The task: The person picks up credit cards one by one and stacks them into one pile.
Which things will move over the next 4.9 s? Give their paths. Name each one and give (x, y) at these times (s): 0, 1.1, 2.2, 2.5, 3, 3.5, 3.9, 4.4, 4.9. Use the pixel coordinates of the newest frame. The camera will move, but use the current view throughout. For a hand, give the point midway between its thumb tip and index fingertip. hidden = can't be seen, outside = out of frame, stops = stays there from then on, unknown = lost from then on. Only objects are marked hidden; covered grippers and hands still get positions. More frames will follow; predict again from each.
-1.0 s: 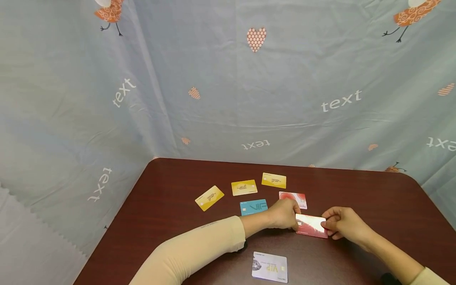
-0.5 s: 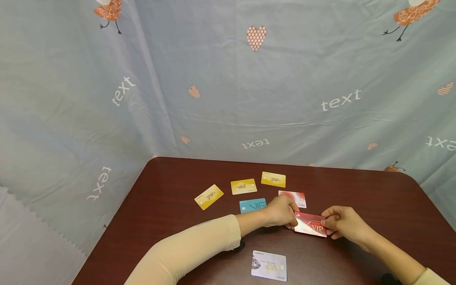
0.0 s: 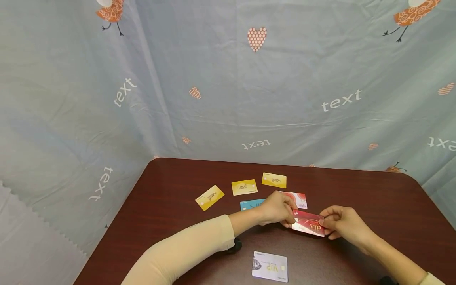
dark red VIP card: (308, 223) (298, 227) (284, 233) (281, 237) (276, 246) (273, 254) (271, 260) (271, 264) (270, 265)
left hand: (286, 217) (275, 219) (262, 227) (259, 229) (255, 237) (251, 246) (249, 251) (249, 257) (248, 259)
right hand: (309, 220) (298, 222) (285, 228) (282, 230) (276, 239) (273, 248) (272, 253) (272, 258) (272, 260)

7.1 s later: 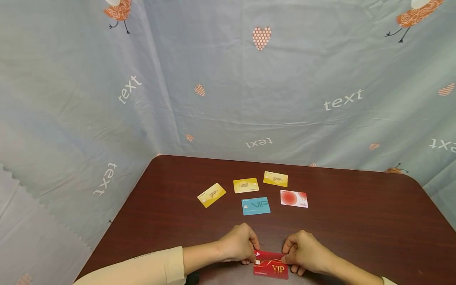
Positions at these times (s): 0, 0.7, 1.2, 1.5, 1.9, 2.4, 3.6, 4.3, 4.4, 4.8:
left hand: (247, 257) (240, 227) (229, 205) (226, 200) (227, 198) (230, 200) (234, 207) stops
right hand: (272, 257) (275, 231) (270, 215) (266, 208) (259, 202) (255, 201) (256, 205) (254, 203) (254, 200) (254, 199)

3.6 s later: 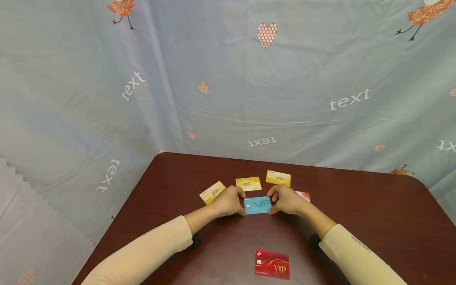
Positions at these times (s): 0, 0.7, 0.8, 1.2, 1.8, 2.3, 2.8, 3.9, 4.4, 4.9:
teal VIP card: (258, 205) (257, 205) (257, 205) (258, 205) (259, 205) (259, 206) (261, 211) (265, 224) (268, 231) (271, 236)
left hand: (236, 206) (237, 206) (237, 207) (237, 206) (238, 202) (238, 202) (239, 206) (244, 219) (246, 224) (249, 229)
right hand: (258, 205) (257, 202) (256, 200) (256, 198) (257, 197) (258, 199) (260, 204) (265, 218) (267, 224) (271, 230)

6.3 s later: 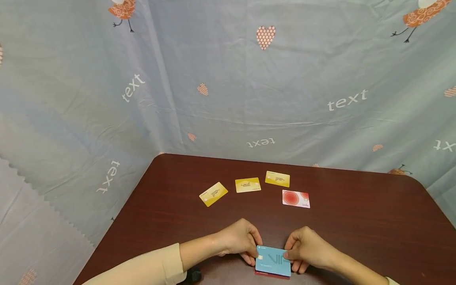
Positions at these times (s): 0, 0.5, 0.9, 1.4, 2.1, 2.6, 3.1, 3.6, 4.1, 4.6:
left hand: (250, 252) (250, 253) (250, 254) (250, 254) (249, 253) (250, 252) (250, 233) (254, 218) (262, 205) (266, 192)
right hand: (273, 254) (273, 255) (273, 255) (273, 256) (274, 256) (274, 255) (280, 240) (291, 221) (298, 208) (299, 200)

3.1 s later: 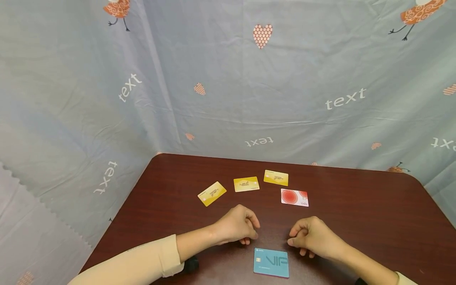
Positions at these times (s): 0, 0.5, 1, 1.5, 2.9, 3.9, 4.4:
left hand: (248, 233) (253, 217) (260, 204) (264, 191) (272, 193) stops
right hand: (278, 240) (289, 221) (297, 207) (297, 199) stops

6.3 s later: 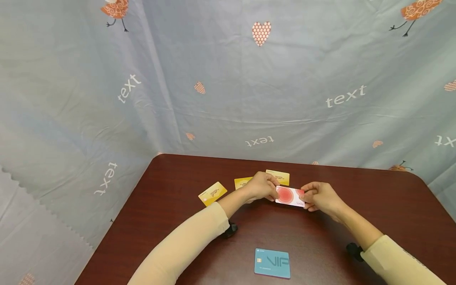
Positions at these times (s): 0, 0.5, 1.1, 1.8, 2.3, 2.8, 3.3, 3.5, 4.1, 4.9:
white card with red circles: (291, 196) (288, 198) (285, 204) (281, 209) (278, 215) (276, 222) (274, 234) (273, 238) (272, 252) (272, 261)
left hand: (269, 193) (267, 194) (263, 200) (260, 205) (257, 211) (254, 217) (251, 227) (250, 230) (249, 244) (249, 253)
right hand: (290, 194) (288, 196) (284, 200) (281, 206) (277, 211) (275, 219) (273, 230) (273, 234) (271, 246) (272, 255)

